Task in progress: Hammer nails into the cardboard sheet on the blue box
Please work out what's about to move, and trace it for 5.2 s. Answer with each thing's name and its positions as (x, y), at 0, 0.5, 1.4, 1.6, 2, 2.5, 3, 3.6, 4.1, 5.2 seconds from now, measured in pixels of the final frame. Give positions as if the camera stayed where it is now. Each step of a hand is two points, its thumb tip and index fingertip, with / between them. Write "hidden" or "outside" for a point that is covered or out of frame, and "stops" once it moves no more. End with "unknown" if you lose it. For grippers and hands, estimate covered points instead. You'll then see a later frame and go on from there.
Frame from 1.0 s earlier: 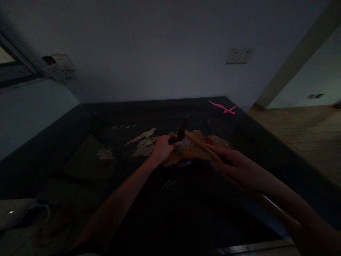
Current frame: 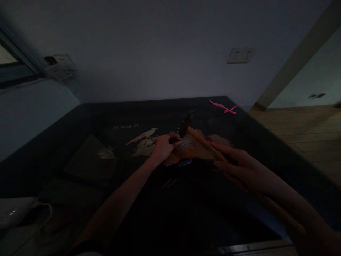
wooden-handled hammer: (208, 146) (205, 148) (204, 150) (205, 148) (205, 147) (202, 152) (214, 152) (217, 153) stops
left hand: (179, 142)/(180, 141) (179, 143)/(178, 134) (178, 142)/(180, 135) (179, 142)/(180, 135) (179, 142)/(179, 136) (179, 142)/(179, 136) (180, 142)/(179, 137) (177, 144)/(177, 135) (177, 189)/(178, 187) (181, 140)/(182, 139)
right hand: (211, 164)/(204, 145) (208, 164)/(201, 145) (208, 164)/(200, 147) (208, 164)/(201, 146) (208, 164)/(200, 145) (207, 165)/(196, 147) (215, 167)/(211, 151) (217, 168)/(212, 153) (220, 170)/(215, 154) (218, 166)/(214, 154)

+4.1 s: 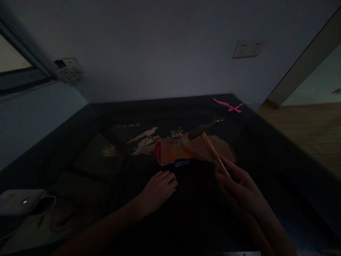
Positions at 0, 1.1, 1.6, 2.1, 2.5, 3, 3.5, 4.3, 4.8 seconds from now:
wooden-handled hammer: (216, 156) (216, 154) (212, 148) (203, 146) (206, 144) (206, 143) (200, 148) (200, 150) (203, 147)
left hand: (173, 189)/(175, 187) (178, 139)/(179, 139) (178, 142)/(180, 140) (178, 142)/(179, 140) (178, 142)/(179, 140) (178, 143)/(179, 136) stops
right hand: (215, 172)/(213, 155) (214, 168)/(212, 155) (211, 166)/(210, 147) (205, 163)/(197, 140) (205, 160)/(199, 140) (205, 160)/(200, 139) (203, 163)/(195, 142) (202, 164)/(196, 144) (204, 161)/(196, 143)

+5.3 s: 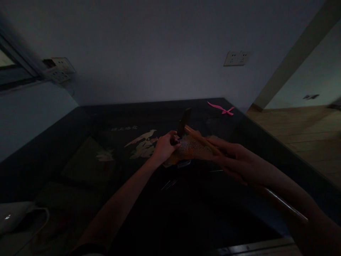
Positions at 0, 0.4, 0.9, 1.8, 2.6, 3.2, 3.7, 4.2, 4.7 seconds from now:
wooden-handled hammer: (208, 144) (208, 145) (206, 149) (203, 151) (207, 150) (225, 152) stops
left hand: (180, 145)/(179, 135) (180, 144)/(179, 137) (179, 145)/(180, 136) (179, 145)/(180, 137) (179, 144)/(179, 136) (185, 151)/(190, 142) (170, 187)/(170, 186) (170, 185)/(171, 185) (177, 185)/(179, 185)
right hand: (210, 160)/(200, 142) (210, 159)/(202, 141) (209, 161)/(203, 144) (207, 165)/(198, 147) (209, 164)/(202, 146) (229, 171)/(221, 151) (231, 173)/(220, 158) stops

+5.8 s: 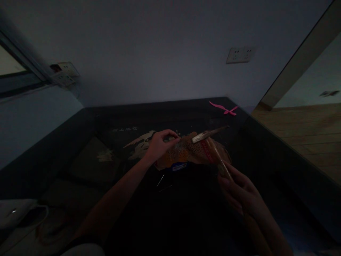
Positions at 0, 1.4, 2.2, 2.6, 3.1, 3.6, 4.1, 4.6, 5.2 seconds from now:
wooden-handled hammer: (220, 159) (219, 144) (204, 149) (203, 150) (203, 151) (200, 155) (200, 154) (201, 151) (198, 155)
right hand: (221, 177)/(214, 161) (218, 168)/(214, 143) (204, 167)/(200, 143) (203, 169)/(199, 146) (203, 170)/(201, 148) (202, 171)/(198, 151) (202, 170)/(197, 149) (202, 170)/(198, 148) (199, 171)/(195, 150)

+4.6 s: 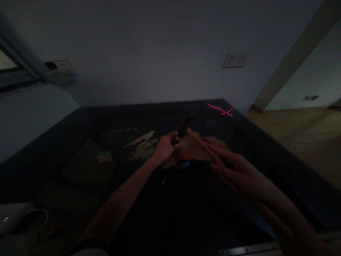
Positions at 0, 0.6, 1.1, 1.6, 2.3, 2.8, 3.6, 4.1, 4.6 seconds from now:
wooden-handled hammer: (206, 149) (203, 152) (203, 151) (202, 151) (206, 150) (205, 151) (204, 152) (203, 154) (220, 151)
left hand: (181, 144)/(181, 140) (180, 144)/(180, 139) (180, 145)/(180, 138) (180, 144)/(180, 139) (180, 144)/(181, 139) (180, 144)/(181, 143) (180, 145)/(181, 142) (179, 145)/(182, 141) (185, 139)/(183, 129)
right hand: (209, 165)/(203, 146) (206, 167)/(199, 148) (206, 167)/(199, 148) (206, 166)/(198, 147) (208, 166)/(202, 147) (208, 167)/(202, 148) (207, 167)/(201, 148) (207, 169)/(201, 151) (222, 169)/(215, 151)

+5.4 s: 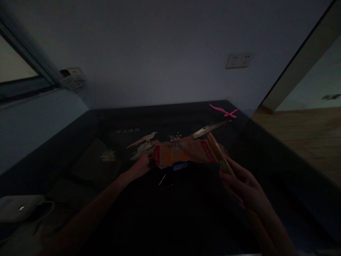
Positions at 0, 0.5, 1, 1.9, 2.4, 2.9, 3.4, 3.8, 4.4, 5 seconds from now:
wooden-handled hammer: (221, 154) (217, 155) (216, 156) (216, 155) (216, 154) (210, 144) (203, 152) (205, 153) (207, 145) (205, 152)
small metal nail: hidden hidden (140, 143) (182, 138) (182, 142) (182, 143) (182, 143) (182, 144) (182, 144) hidden
left hand: (159, 165)/(164, 158) (142, 161)/(142, 159) (142, 145)/(138, 139) (182, 139)/(182, 139) (182, 144)/(183, 143) stops
right hand: (222, 173)/(217, 154) (218, 173)/(215, 157) (216, 173)/(213, 156) (216, 172)/(212, 156) (216, 170)/(212, 156) (212, 165)/(207, 142) (206, 168)/(201, 147) (208, 168)/(201, 147) (210, 162)/(203, 142) (207, 166)/(202, 147)

